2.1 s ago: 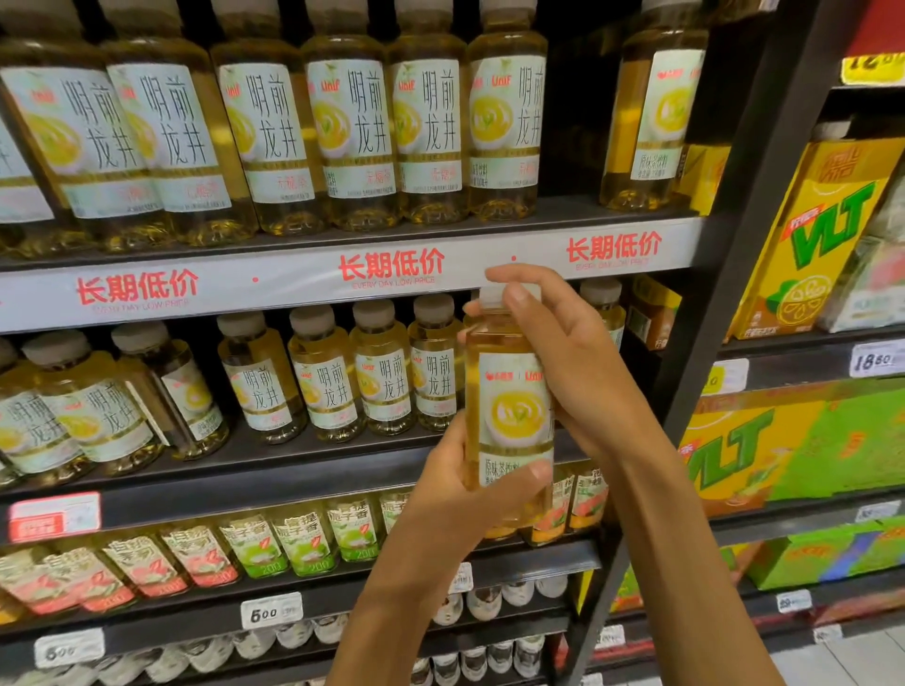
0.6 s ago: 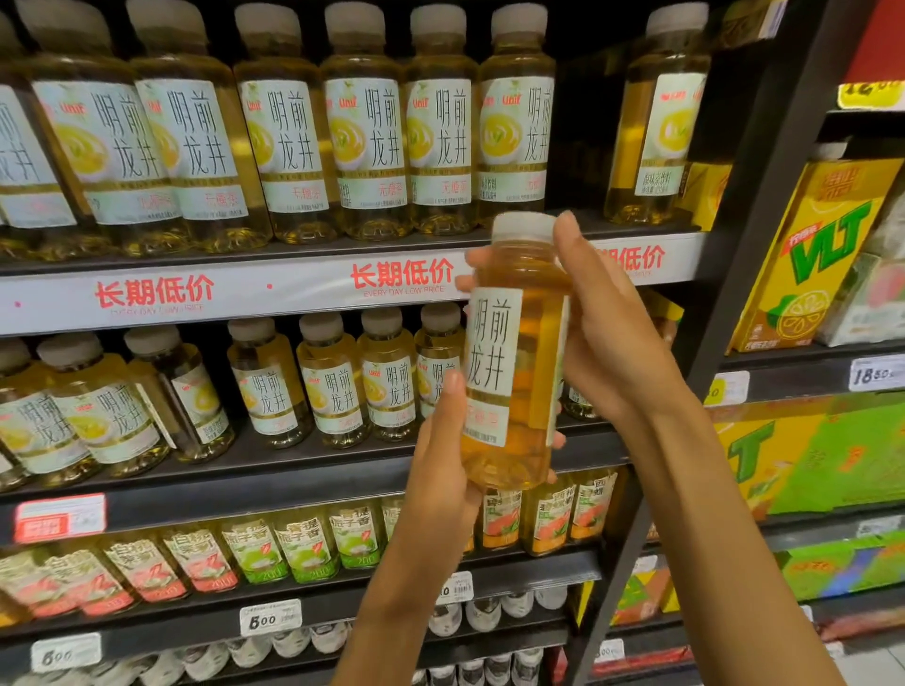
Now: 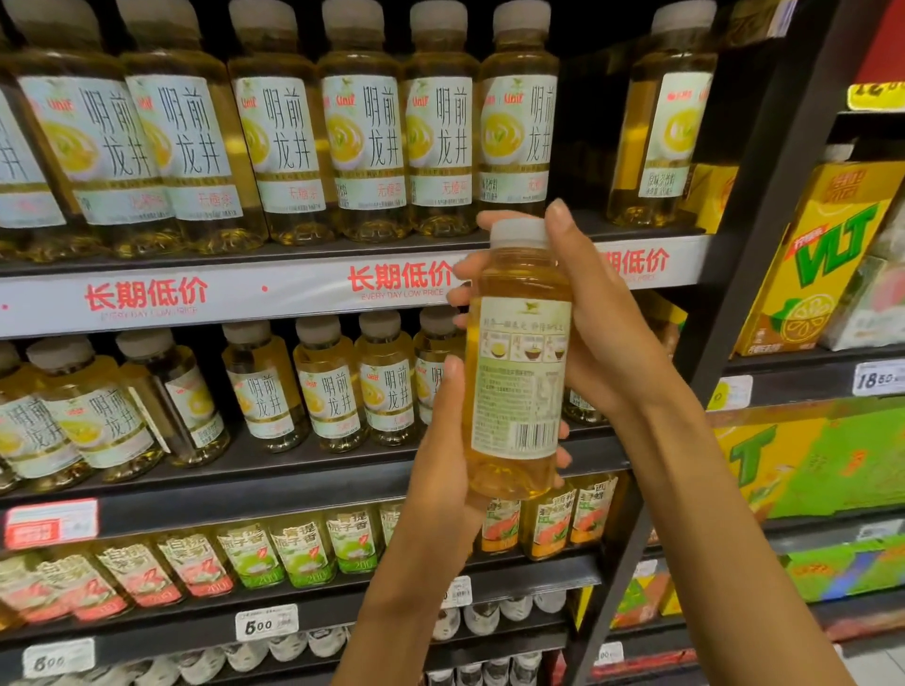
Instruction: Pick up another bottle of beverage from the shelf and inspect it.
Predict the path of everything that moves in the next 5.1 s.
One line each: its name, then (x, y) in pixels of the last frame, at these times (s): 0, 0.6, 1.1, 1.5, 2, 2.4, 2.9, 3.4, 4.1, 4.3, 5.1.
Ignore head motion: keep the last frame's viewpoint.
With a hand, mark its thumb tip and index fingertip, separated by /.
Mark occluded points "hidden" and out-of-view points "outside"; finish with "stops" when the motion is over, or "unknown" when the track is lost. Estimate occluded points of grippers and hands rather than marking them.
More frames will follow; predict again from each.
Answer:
white-capped Longjing tea bottle: (518, 361) (522, 361) (514, 354) (504, 400) (497, 423) (497, 441) (491, 372) (490, 356) (495, 370) (485, 377) (482, 381)
left hand: (464, 364)/(542, 368) (475, 358)/(555, 374) (480, 357)/(524, 352) (468, 367)/(593, 404) (469, 376)/(567, 409) (479, 431)/(559, 460) (532, 452)/(498, 390) (524, 406)/(483, 328) (510, 423)/(488, 357) (467, 397)/(494, 373) (430, 377)/(476, 359)
right hand: (540, 209)/(479, 220) (539, 204)/(482, 207) (518, 231)/(480, 217) (495, 264)/(452, 299) (483, 330)/(450, 370) (504, 320)/(473, 336) (464, 337)/(476, 250) (434, 390)/(450, 278) (482, 272)/(465, 253) (504, 229)/(457, 230) (486, 236)/(451, 240)

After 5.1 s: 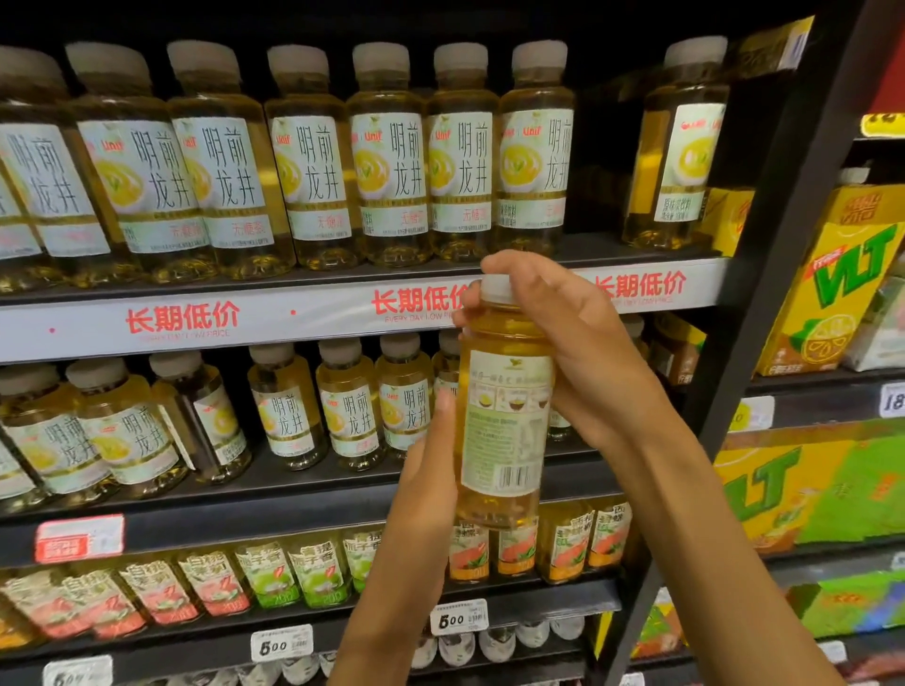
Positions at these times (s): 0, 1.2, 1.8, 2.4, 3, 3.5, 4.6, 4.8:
white-capped Longjing tea bottle: (505, 403) (531, 390) (534, 411) (580, 350) (654, 161) (627, 147) (609, 149) (609, 149)
white-capped Longjing tea bottle: (676, 147) (676, 147) (676, 147) (676, 147) (676, 147) (676, 147) (676, 147) (701, 139)
left hand: (454, 399)/(497, 381) (490, 385)/(569, 404) (492, 383)/(620, 425) (594, 386)/(591, 355) (659, 231)/(610, 163) (653, 208)/(565, 157) (605, 222)/(591, 156) (602, 229)/(601, 178)
right hand: (510, 264)/(475, 267) (519, 262)/(492, 261) (508, 294)/(476, 327) (590, 218)/(553, 207) (699, 23)/(675, 3) (659, 40)/(650, 21) (673, 75)/(679, 57) (692, 63)/(702, 26)

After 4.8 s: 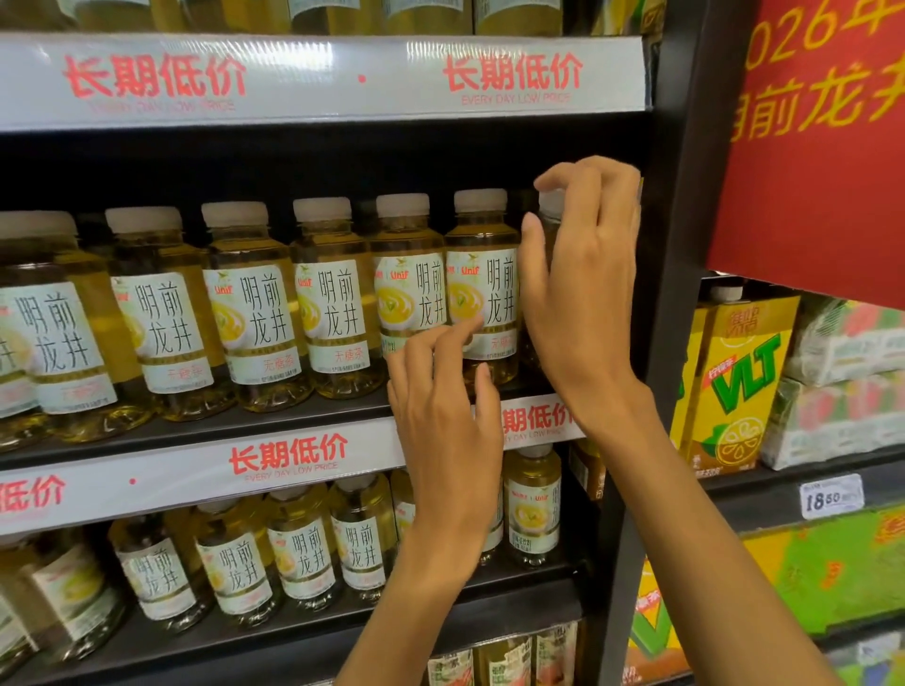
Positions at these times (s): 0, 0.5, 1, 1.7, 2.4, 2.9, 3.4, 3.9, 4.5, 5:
white-capped Longjing tea bottle: (557, 287) (571, 328) (498, 550) (445, 587) (424, 620) (429, 649) (434, 678) (430, 613) (395, 594) outside
left hand: (480, 366)/(473, 316) (580, 421)/(515, 332) (543, 670)/(514, 560) (381, 590)/(479, 559) (345, 635)/(470, 610) unknown
right hand: (539, 217)/(545, 184) (572, 248)/(576, 208) (482, 406)/(437, 380) (432, 403)/(402, 403) (392, 425)/(374, 435) unknown

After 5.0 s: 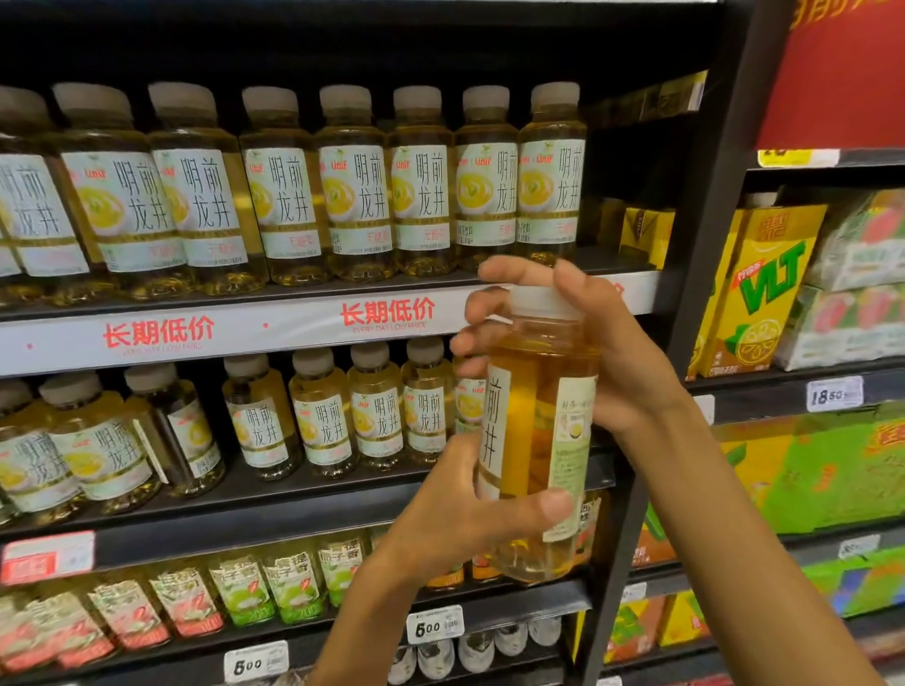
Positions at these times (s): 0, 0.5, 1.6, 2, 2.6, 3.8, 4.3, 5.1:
white-capped Longjing tea bottle: (537, 434) (512, 400) (501, 393) (513, 400) (529, 411) (522, 377) (529, 366) (539, 309)
left hand: (597, 526)/(583, 425) (468, 382)/(564, 403) (462, 356)/(561, 394) unknown
right hand: (528, 264)/(467, 276) (525, 251)/(480, 251) (500, 269)/(467, 265) unknown

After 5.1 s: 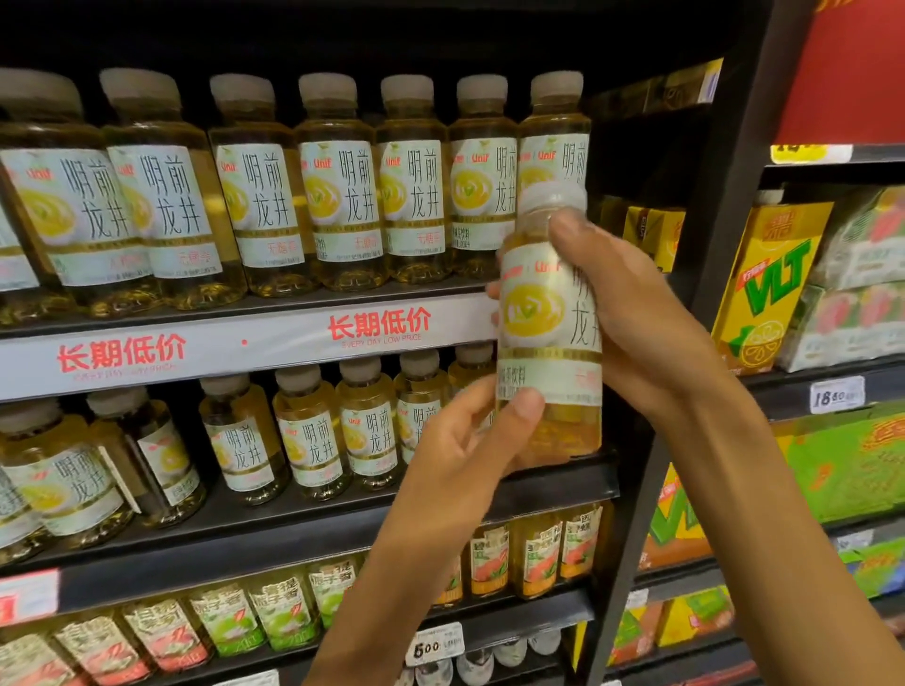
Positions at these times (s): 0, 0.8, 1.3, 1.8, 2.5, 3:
white-capped Longjing tea bottle: (550, 325) (633, 183) (635, 179) (622, 177) (614, 177) (610, 178)
left hand: (537, 405)/(545, 372) (611, 252)/(588, 212) (642, 271)/(578, 212) (628, 274)/(577, 222) (610, 271)/(583, 233) (562, 260)/(551, 211)
right hand: (550, 219)/(504, 227) (649, 101)/(645, 77) (641, 103)/(682, 50) (626, 107)/(660, 67) (611, 119)/(624, 112) (628, 114)/(648, 97)

